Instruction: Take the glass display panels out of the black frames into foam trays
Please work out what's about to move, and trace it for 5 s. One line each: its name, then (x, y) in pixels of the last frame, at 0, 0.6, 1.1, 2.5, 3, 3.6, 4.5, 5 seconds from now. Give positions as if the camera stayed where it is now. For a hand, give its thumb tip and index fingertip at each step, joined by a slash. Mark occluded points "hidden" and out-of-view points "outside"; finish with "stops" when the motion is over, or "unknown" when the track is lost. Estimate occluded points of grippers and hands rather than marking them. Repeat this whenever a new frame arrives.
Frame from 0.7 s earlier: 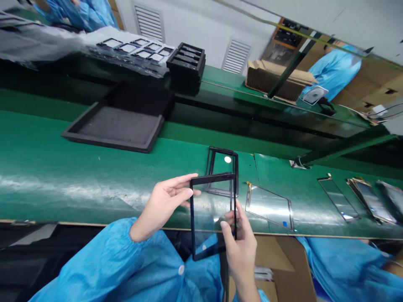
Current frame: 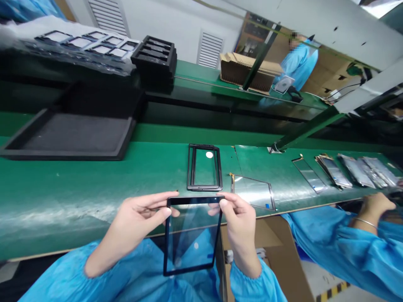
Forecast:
black-framed glass display panel: (193, 235) (189, 227) (187, 220) (184, 234) (194, 223) (199, 219) (56, 126) (68, 130)
left hand: (176, 209)/(179, 195) (181, 211)/(189, 190) (170, 202)/(162, 190) (181, 203)/(187, 199) (184, 202)/(189, 190) (185, 202)/(194, 189) (74, 106)/(68, 107) (181, 148)/(179, 146)
right hand: (219, 197)/(215, 196) (214, 196)/(206, 198) (231, 195)/(223, 210) (220, 194)/(210, 212) (233, 189)/(219, 187) (223, 201)/(221, 198) (231, 206)/(226, 200) (248, 209)/(251, 200)

